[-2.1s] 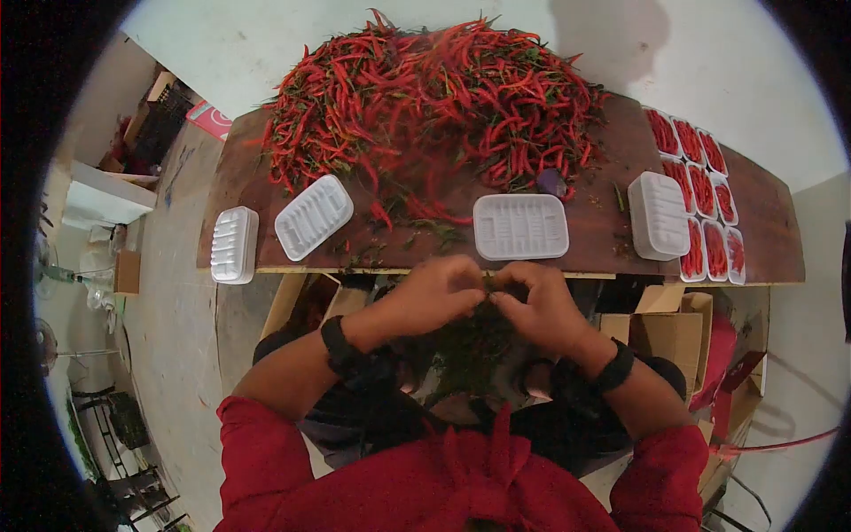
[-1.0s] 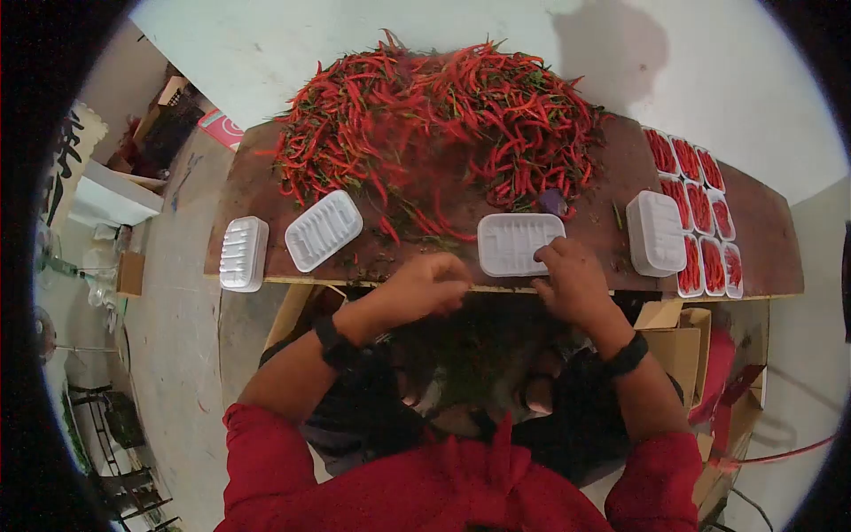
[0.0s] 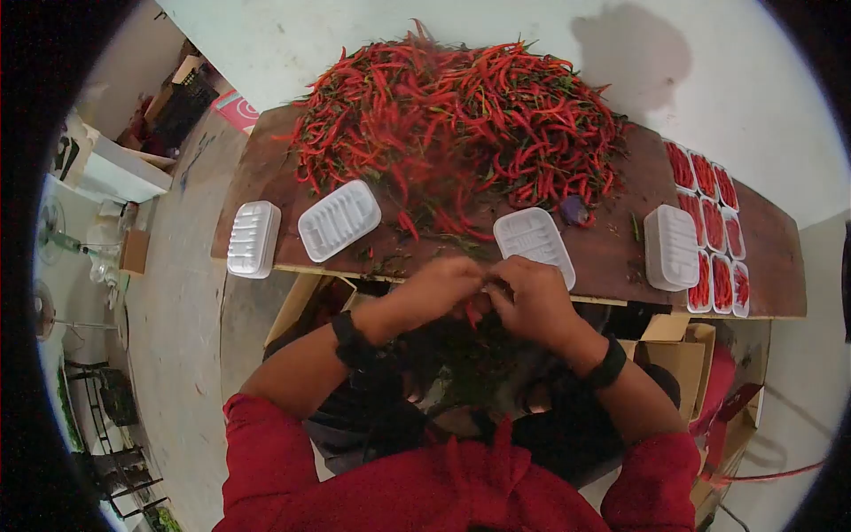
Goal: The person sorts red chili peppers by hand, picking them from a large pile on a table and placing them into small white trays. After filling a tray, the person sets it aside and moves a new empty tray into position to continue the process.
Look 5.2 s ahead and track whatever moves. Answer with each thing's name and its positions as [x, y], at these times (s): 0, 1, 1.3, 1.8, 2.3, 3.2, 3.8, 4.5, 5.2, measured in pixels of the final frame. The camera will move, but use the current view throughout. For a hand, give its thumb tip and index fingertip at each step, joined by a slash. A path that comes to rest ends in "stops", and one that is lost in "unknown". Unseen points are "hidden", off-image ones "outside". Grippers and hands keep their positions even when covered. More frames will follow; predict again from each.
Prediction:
red chili pepper: [472, 309] [410, 243] [412, 244] [412, 241] [428, 255] [447, 309] [486, 265] [524, 223] [529, 216]
red chili pepper: hidden [443, 222] [445, 246] [444, 230] [473, 247] [487, 286] [547, 243] [543, 240] [544, 220]
left hand: [481, 283]/[485, 289] [407, 225]/[409, 218] [408, 224]/[411, 214] [413, 226]/[415, 217] [436, 236]/[435, 229] [468, 289]/[468, 290] [489, 280]/[499, 258] [520, 227]/[524, 207] [515, 225]/[517, 212]
right hand: [491, 290]/[494, 278] [455, 247]/[460, 241] [442, 272]/[448, 261] [450, 243]/[460, 235] [474, 257]/[479, 246] [495, 287]/[487, 281] [550, 247]/[552, 246] [551, 246]/[553, 241] [550, 232]/[556, 222]

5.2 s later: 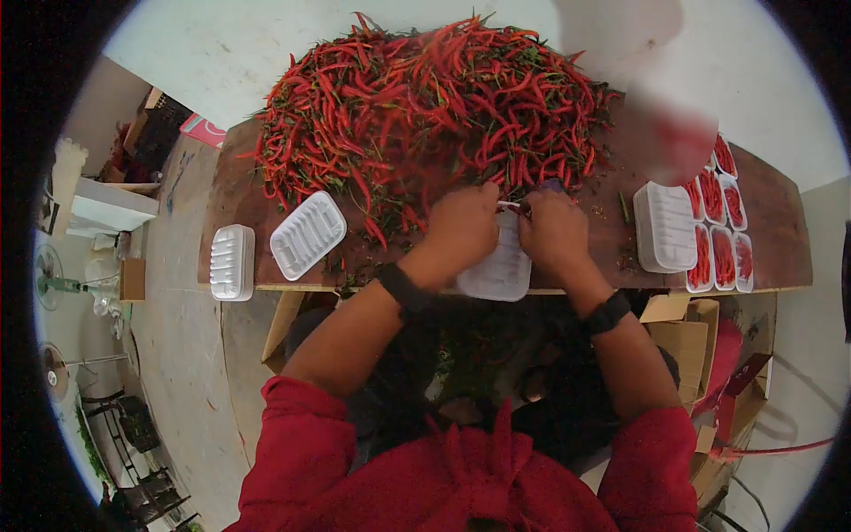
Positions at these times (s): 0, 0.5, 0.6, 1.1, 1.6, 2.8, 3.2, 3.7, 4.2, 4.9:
red chili pepper: [501, 207] [490, 209] [490, 216] [490, 237] [487, 256] [496, 214] [498, 214] [499, 215] [476, 227] [476, 227]
red chili pepper: [519, 210] [511, 213] [513, 213] [507, 231] [500, 231] [512, 223] [511, 223] [513, 224] [505, 226] [505, 226]
left hand: [487, 219]/[488, 205] [488, 216]/[485, 200] [488, 221]/[487, 199] [484, 247]/[488, 218] [484, 259]/[483, 246] [485, 218]/[487, 208] [490, 215]/[485, 207] [491, 213]/[483, 207] [391, 201]/[388, 193] [431, 236]/[438, 225]
right hand: [527, 222]/[533, 211] [517, 225]/[524, 215] [509, 215]/[514, 208] [500, 239]/[503, 227] [501, 247]/[507, 241] [514, 235]/[521, 224] [519, 224]/[509, 213] [513, 224]/[514, 217] [522, 228]/[532, 222] [504, 258]/[510, 242]

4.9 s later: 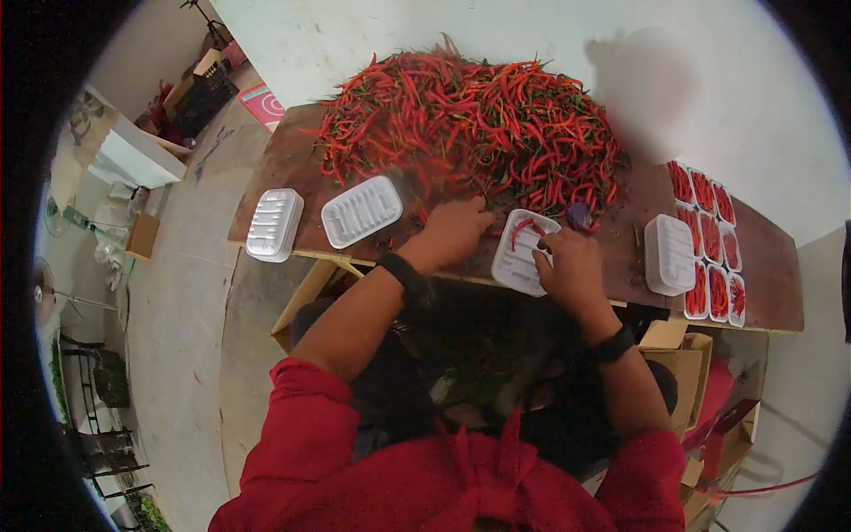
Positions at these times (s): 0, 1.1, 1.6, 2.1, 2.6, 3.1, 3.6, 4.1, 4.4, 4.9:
red chili pepper: [489, 230] [505, 260] [547, 231] [544, 228] [538, 224] [537, 222] [539, 221] [543, 233] [544, 236] hidden
left hand: [476, 232]/[483, 224] [495, 251]/[490, 251] [490, 236]/[492, 223] [520, 227]/[533, 222] [516, 228]/[520, 224] [519, 226]/[519, 222] [523, 224]/[523, 220] [520, 222]/[519, 217] [485, 198]/[482, 196] [481, 236]/[487, 225]
right hand: [540, 255]/[546, 244] [502, 269]/[506, 259] [549, 242]/[550, 232] [555, 233]/[561, 225] [546, 230]/[553, 223] [547, 233]/[553, 227] [547, 229]/[550, 223] [554, 226]/[557, 223] [564, 222]/[569, 218] [546, 237]/[550, 232]

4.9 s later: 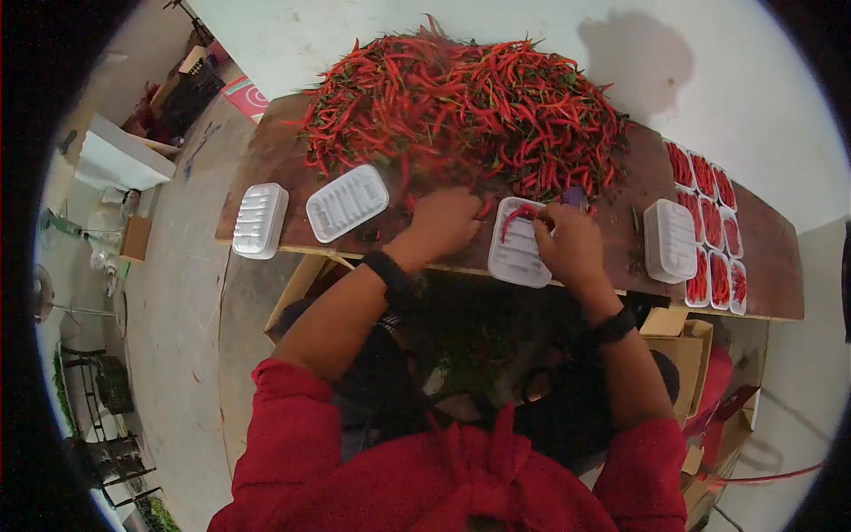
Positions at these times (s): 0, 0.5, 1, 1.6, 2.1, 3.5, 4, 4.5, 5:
red chili pepper: [484, 209] [477, 217] [492, 247] [525, 213] [537, 218] [534, 216] hidden hidden hidden
left hand: [472, 224]/[478, 212] [473, 212]/[467, 210] [486, 255]/[488, 253] [506, 220]/[503, 211] [513, 211]/[511, 197] [449, 175]/[438, 170] [441, 220]/[453, 212] [423, 199]/[427, 186] [454, 184]/[451, 172]
right hand: [541, 224]/[545, 219] [526, 232]/[527, 218] [499, 252]/[499, 249] [542, 220]/[539, 219] [554, 227]/[559, 223] [553, 222]/[558, 208] [523, 250]/[527, 233] [507, 278]/[509, 262] [508, 286]/[509, 269]

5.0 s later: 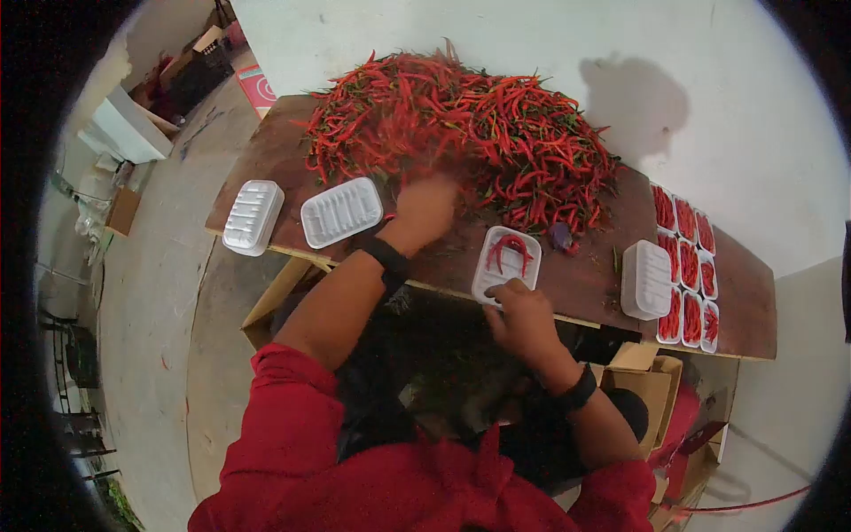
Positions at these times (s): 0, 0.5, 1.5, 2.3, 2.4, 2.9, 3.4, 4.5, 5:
red chili pepper: hidden [458, 231] [498, 293] [536, 274] [532, 272] [529, 265] [525, 259] [523, 251] [521, 250]
left hand: [448, 207]/[446, 195] [459, 218]/[451, 225] [448, 232]/[443, 215] [499, 252]/[501, 243] [499, 252]/[499, 242] [494, 253]/[494, 245] [492, 255]/[491, 247] [489, 254]/[486, 244] [461, 215]/[458, 207]
right hand: [490, 310]/[492, 295] [481, 283]/[485, 264] [499, 268]/[491, 275] [543, 256]/[548, 252] [542, 256]/[547, 250] [535, 247]/[538, 243] [535, 248]/[535, 238] [534, 247]/[532, 233] [530, 249]/[526, 233]

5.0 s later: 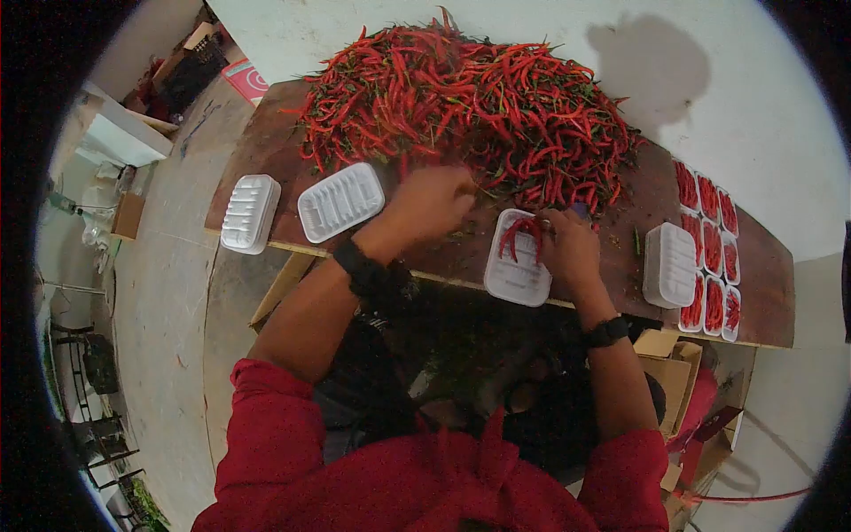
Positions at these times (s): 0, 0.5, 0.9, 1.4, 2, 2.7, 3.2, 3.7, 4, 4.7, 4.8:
red chili pepper: hidden hidden [443, 206] [512, 271] [521, 237] [518, 238] stops
left hand: [469, 200]/[466, 190] [414, 223]/[415, 214] [440, 208]/[440, 196] [507, 278]/[504, 283] [514, 244]/[512, 234] [522, 218]/[513, 205] [514, 218]/[510, 208] [506, 220]/[506, 209] [469, 200]/[472, 188] [401, 221]/[396, 205] [401, 221]/[400, 192]
right hand: [546, 234]/[542, 216] [552, 231]/[556, 217] [547, 244]/[547, 228] [520, 276]/[524, 259] [544, 262]/[547, 254] [550, 265]/[552, 256] [551, 268]/[553, 258] [548, 269]/[551, 259] [551, 263]/[553, 253] [525, 274]/[527, 261] [517, 281]/[522, 269]

